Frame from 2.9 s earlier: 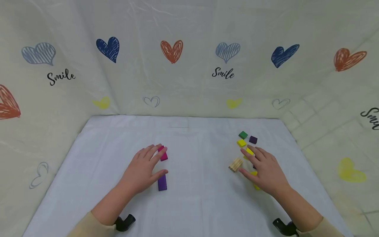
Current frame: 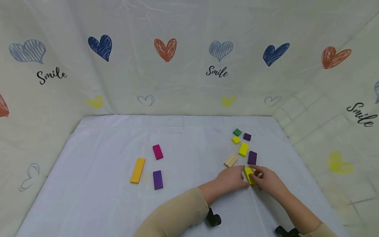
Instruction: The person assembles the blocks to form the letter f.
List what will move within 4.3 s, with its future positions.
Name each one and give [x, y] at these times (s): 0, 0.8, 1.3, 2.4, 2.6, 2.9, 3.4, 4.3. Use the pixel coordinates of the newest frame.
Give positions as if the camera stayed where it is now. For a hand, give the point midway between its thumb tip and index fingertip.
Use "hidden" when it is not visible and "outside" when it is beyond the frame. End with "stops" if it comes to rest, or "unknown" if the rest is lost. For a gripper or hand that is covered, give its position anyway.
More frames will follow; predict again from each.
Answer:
long yellow block: [250, 176] [249, 177] [248, 177] [221, 165] [213, 166] [202, 172] [197, 179] [197, 180]
left hand: [253, 178] [253, 179] [252, 179] [225, 165] [216, 167] [206, 173] [199, 180] [200, 182]
right hand: [254, 172] [254, 174] [254, 173] [228, 160] [220, 163] [209, 169] [202, 176] [203, 178]

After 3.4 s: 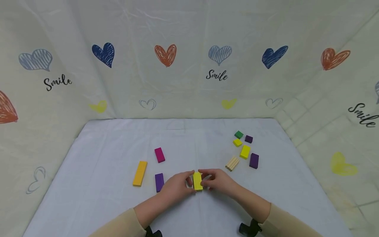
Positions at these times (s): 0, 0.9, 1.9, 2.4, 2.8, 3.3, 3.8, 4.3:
left hand: [201, 182] [201, 185] [198, 182] [186, 176] [172, 176] [165, 181] [166, 183] [167, 184]

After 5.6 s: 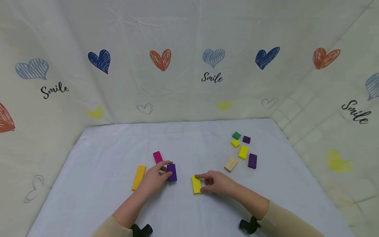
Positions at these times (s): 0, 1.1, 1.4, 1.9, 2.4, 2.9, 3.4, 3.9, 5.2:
purple rectangular block: [172, 172] [194, 166] stops
left hand: [177, 169] [199, 162] [200, 165] [200, 166] [200, 166] [198, 168] [198, 170] [197, 168] [148, 170]

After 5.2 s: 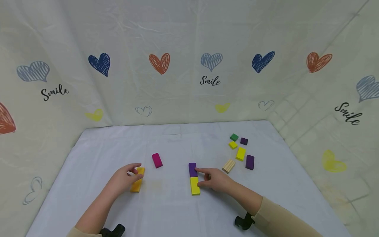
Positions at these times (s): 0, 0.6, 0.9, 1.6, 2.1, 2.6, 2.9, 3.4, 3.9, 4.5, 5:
long orange block: [138, 180] [138, 180] [138, 180] [140, 180] [140, 172] [156, 161] [170, 153] [186, 149] [190, 151] stops
left hand: [146, 172] [144, 175] [145, 175] [144, 173] [144, 164] [159, 153] [172, 147] [189, 142] [192, 145] [194, 147] [195, 149]

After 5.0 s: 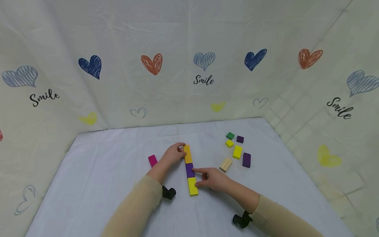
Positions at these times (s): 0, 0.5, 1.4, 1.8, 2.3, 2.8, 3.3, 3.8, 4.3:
left hand: [191, 149] [191, 149] [191, 150] [191, 149] [186, 149] [165, 152] [160, 160] [159, 163] [163, 167]
right hand: [198, 179] [198, 179] [196, 170] stops

